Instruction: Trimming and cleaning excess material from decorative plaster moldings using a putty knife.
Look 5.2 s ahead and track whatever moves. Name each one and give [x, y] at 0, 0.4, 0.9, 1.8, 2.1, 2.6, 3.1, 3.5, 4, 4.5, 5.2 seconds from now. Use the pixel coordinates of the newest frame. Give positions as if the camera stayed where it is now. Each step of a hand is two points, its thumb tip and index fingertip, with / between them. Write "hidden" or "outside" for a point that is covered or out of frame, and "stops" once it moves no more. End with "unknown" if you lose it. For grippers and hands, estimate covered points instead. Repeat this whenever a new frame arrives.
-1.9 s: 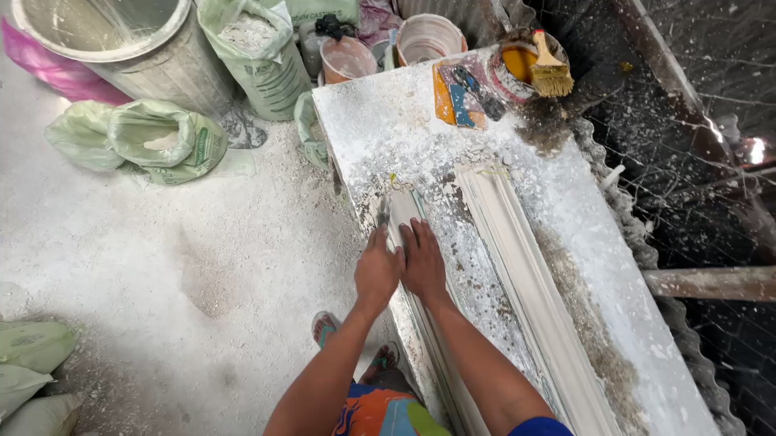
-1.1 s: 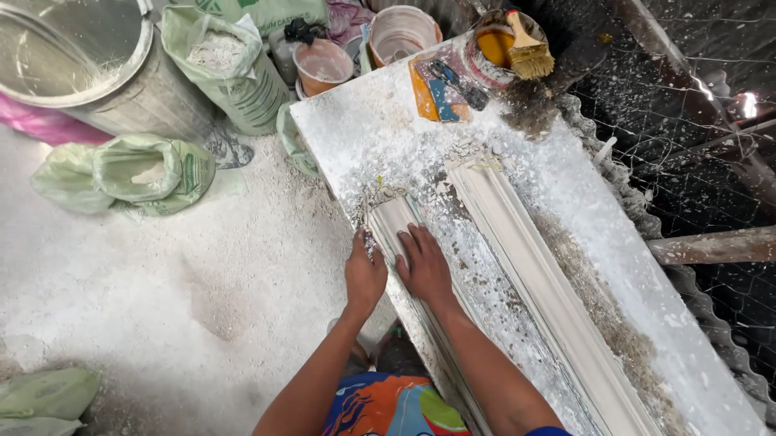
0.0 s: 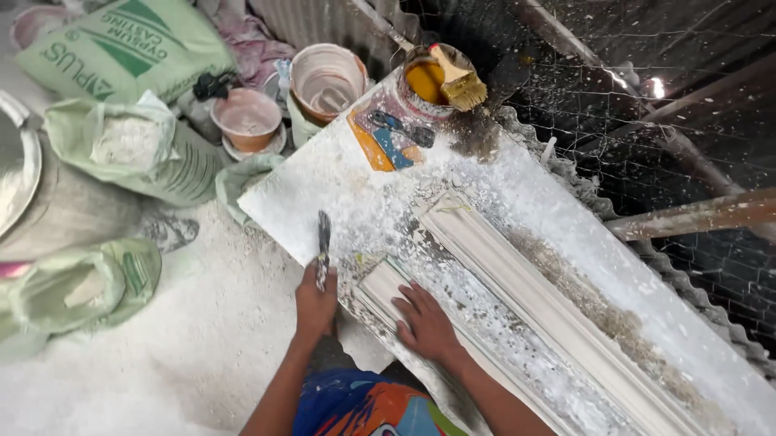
putty knife with plaster-speckled purple handle: [323, 251] [295, 170] [365, 214] [524, 275] [509, 221] [506, 204] [508, 198] [503, 193] [497, 194] [512, 213] [485, 285]
left hand: [332, 273]/[322, 259] [292, 167]/[296, 164] [366, 229]/[350, 206] [521, 268]/[513, 264] [500, 215]/[505, 201] [487, 194]/[491, 187] [488, 187]/[492, 184] [482, 181]/[486, 176] [476, 185]/[482, 178] [489, 207]/[497, 198] [480, 302]/[486, 291]
right hand: [399, 322]/[396, 298] [416, 306]/[424, 284] [437, 302]/[436, 290] [527, 297]/[528, 270] [511, 238]/[506, 224] [515, 214]/[506, 203] [516, 208]/[506, 201] [509, 201]/[500, 193] [505, 204]/[496, 196] [520, 226]/[512, 214] [531, 360]/[538, 345]

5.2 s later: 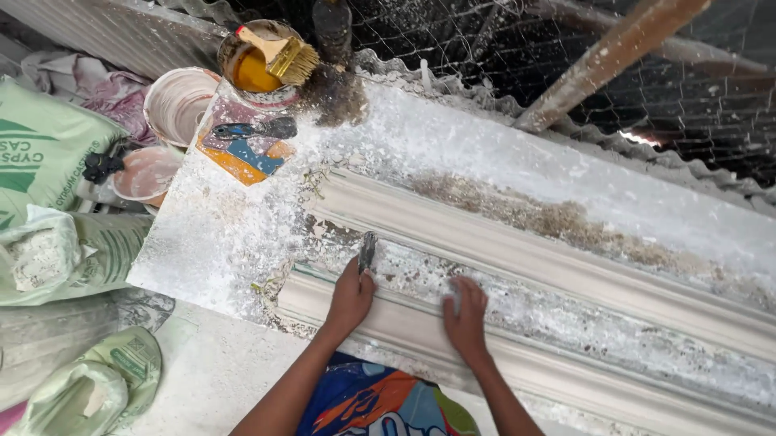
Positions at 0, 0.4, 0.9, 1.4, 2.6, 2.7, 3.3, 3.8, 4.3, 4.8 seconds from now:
putty knife with plaster-speckled purple handle: [366, 256] [328, 190] [316, 163] [312, 162] [318, 160] [327, 163] [324, 156] [336, 157] [371, 167] [401, 173]
left hand: [365, 276]/[372, 259] [337, 190]/[341, 184] [319, 169]/[327, 167] [306, 163]/[320, 162] [313, 162]/[330, 163] [328, 170]/[344, 169] [321, 159]/[338, 163] [337, 163]/[354, 167] [372, 176]/[388, 178] [404, 183]/[420, 186]
right hand: [447, 298]/[450, 280] [466, 280]/[487, 259] [466, 270]/[485, 249] [466, 268]/[486, 246] [465, 263]/[485, 243] [466, 263]/[484, 243] [463, 263]/[485, 243] stops

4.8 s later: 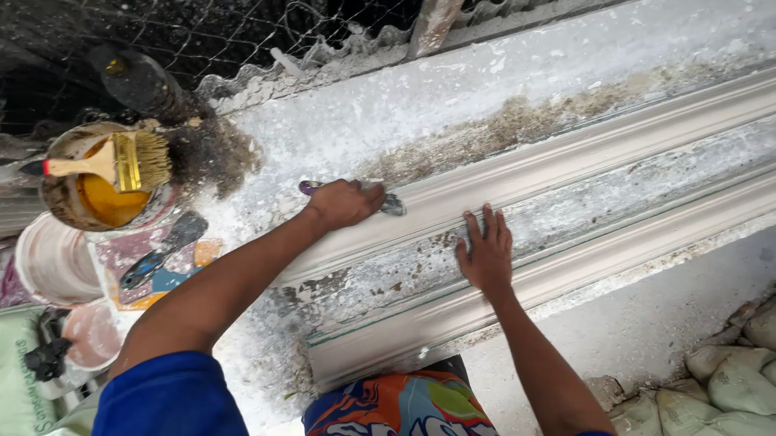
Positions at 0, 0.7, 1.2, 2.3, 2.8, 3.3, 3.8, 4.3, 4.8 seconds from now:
putty knife with plaster-speckled purple handle: [354, 196] [368, 203] [405, 200] [497, 168] [501, 163] [535, 159] [535, 169] [553, 161] [581, 147]
left hand: [364, 204]/[379, 196] [380, 207]/[394, 199] [417, 205]/[432, 194] [507, 175]/[514, 170] [516, 171]/[516, 166] [553, 162]/[546, 155] [545, 170]/[546, 162] [570, 168]/[568, 161] [598, 157]/[596, 148]
right hand: [459, 243]/[467, 213] [497, 259]/[495, 225] [611, 198]/[637, 168] [613, 192]/[641, 161] [612, 192]/[644, 159] [615, 195]/[642, 165] [630, 208]/[643, 169] [705, 166]/[729, 139] [706, 166]/[731, 140]

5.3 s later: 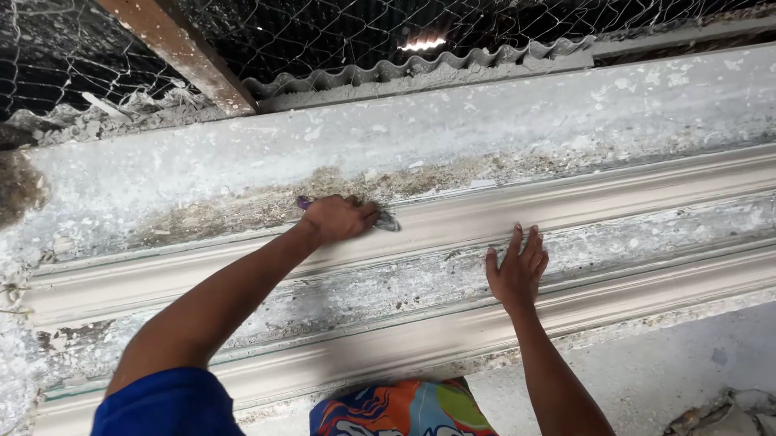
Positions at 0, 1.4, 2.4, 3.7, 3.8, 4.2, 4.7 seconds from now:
putty knife with plaster-speckled purple handle: [350, 213] [442, 196] [511, 188] [504, 204] [507, 200] [527, 191] [531, 185]
left hand: [357, 223]/[366, 219] [449, 205]/[441, 208] [524, 201]/[534, 195] [513, 196]/[517, 183] [518, 195]/[520, 183] [543, 196]/[546, 185] [540, 197]/[548, 187]
right hand: [490, 252]/[519, 227] [498, 260]/[523, 229] [661, 213]/[692, 191] [673, 186]/[690, 168] [670, 182]/[687, 167] [676, 183]/[694, 169] [676, 187]/[697, 171]

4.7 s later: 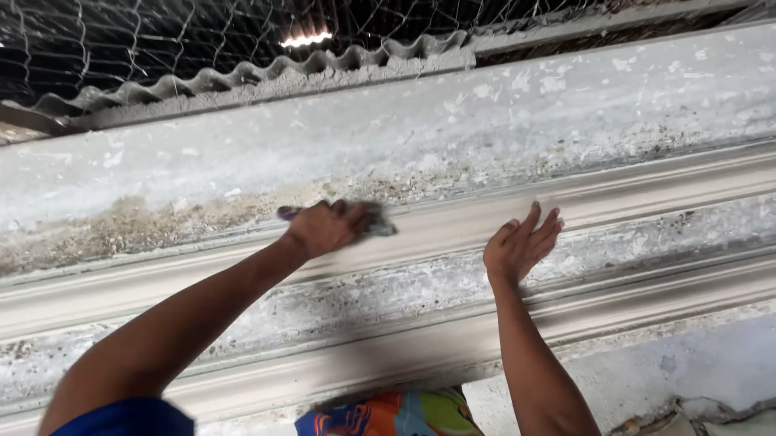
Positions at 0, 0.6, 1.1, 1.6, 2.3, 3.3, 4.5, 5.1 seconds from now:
putty knife with plaster-speckled purple handle: [338, 219] [367, 214] [404, 205] [412, 199] [451, 200] [461, 194] [456, 205] [519, 185]
left hand: [348, 233]/[362, 221] [370, 225]/[381, 216] [414, 215]/[421, 209] [427, 203]/[422, 205] [476, 217]/[479, 202] [470, 202]/[487, 195] [469, 210]/[480, 197] [527, 196]/[530, 188]
right hand: [513, 221]/[536, 203] [512, 220]/[534, 201] [508, 223]/[532, 203] [627, 216]/[656, 191] [658, 201]/[683, 182] [657, 200]/[680, 184] [660, 195]/[687, 176] [653, 197]/[682, 178]

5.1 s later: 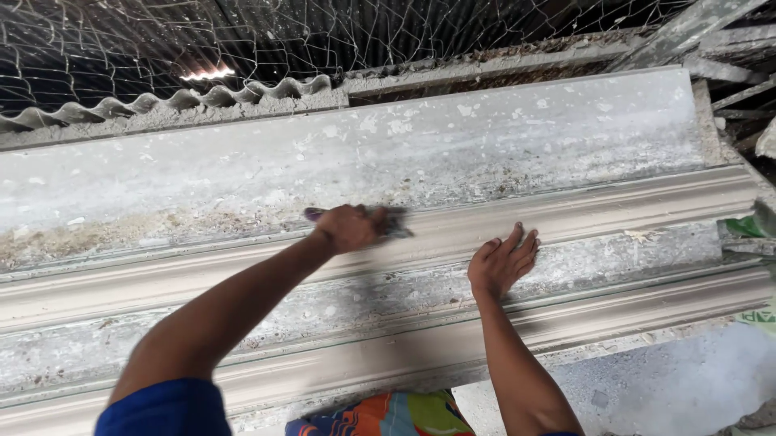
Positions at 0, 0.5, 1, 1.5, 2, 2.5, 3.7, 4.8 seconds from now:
putty knife with plaster-speckled purple handle: [358, 222] [382, 217] [419, 215] [438, 214] [436, 218] [414, 233] [456, 234] [494, 227]
left hand: [362, 233]/[372, 224] [392, 231]/[403, 215] [432, 221]/[433, 215] [450, 219]/[443, 222] [443, 224]/[439, 227] [432, 237]/[433, 231] [464, 242]/[480, 237] [515, 236]/[520, 217]
right hand: [495, 239]/[519, 223] [497, 238]/[520, 222] [502, 238]/[524, 220] [506, 244]/[528, 226] [630, 233]/[653, 217] [636, 228]/[658, 214] [636, 230]/[659, 213] [640, 234]/[663, 218]

